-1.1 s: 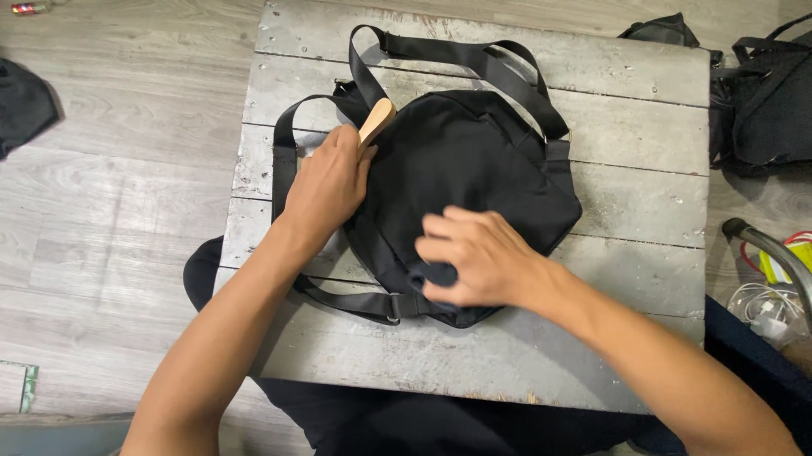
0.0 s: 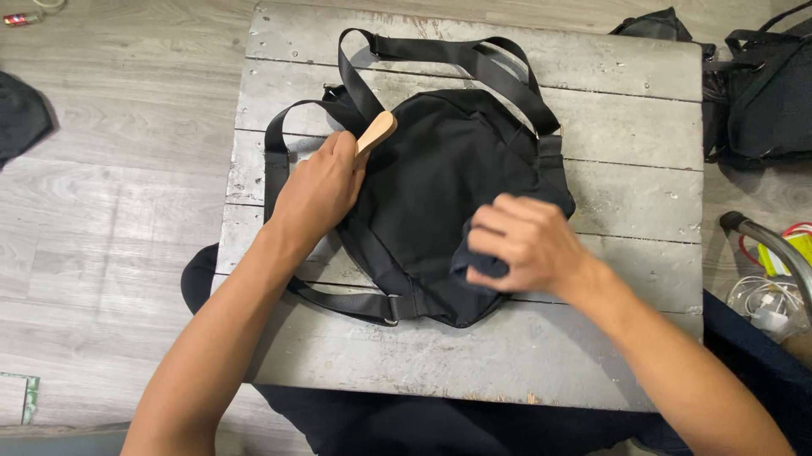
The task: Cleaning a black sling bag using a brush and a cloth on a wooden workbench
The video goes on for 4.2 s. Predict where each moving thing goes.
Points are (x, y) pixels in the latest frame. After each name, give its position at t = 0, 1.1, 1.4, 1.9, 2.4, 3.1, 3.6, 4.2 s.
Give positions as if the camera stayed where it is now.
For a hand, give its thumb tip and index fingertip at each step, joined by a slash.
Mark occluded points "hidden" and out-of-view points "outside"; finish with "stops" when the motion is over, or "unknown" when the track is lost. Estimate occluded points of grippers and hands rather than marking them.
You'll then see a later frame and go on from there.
black sling bag: (454, 203) (454, 190) (456, 187) (456, 192) (449, 205) (464, 208) (451, 192) (433, 156)
wooden brush: (368, 139) (355, 133) (361, 134) (363, 136) (357, 132) (538, 200) (639, 140) (664, 134)
dark blue cloth: (478, 262) (389, 261) (505, 277) (435, 242) (584, 195) (627, 150) stops
left hand: (360, 167)/(347, 164) (358, 154)/(340, 158) (362, 156)/(344, 160) (362, 158)/(347, 161) (367, 153)/(339, 160) (503, 227)/(517, 138) (490, 271)/(493, 239) (313, 157)/(335, 168)
right hand: (457, 270)/(481, 251) (410, 266)/(384, 260) (518, 276)/(508, 274) (460, 249)/(428, 232) (581, 185)/(594, 174) (549, 211)/(559, 197) (645, 176)/(634, 192) (662, 175)/(643, 161)

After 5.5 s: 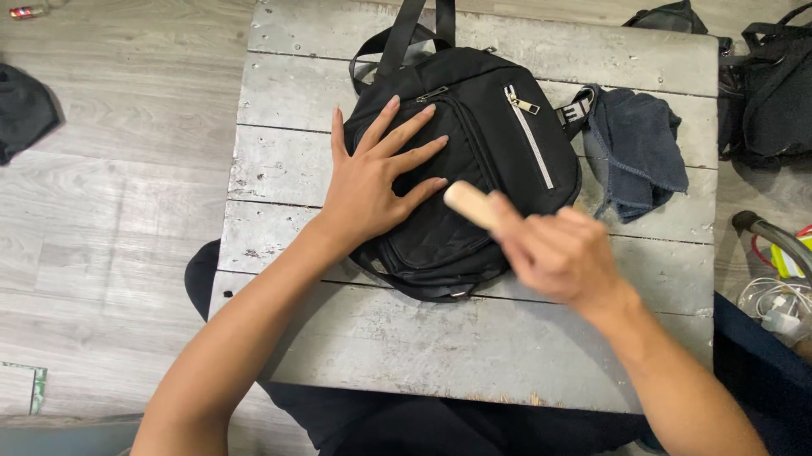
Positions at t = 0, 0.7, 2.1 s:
black sling bag: (462, 171) (463, 173) (478, 177)
wooden brush: (487, 215) (470, 240) (430, 276)
left hand: (442, 182)/(448, 140) (444, 180)/(444, 143) (416, 181)/(400, 139)
right hand: (505, 233)/(493, 205) (490, 263)/(479, 243) (443, 285)/(433, 260)

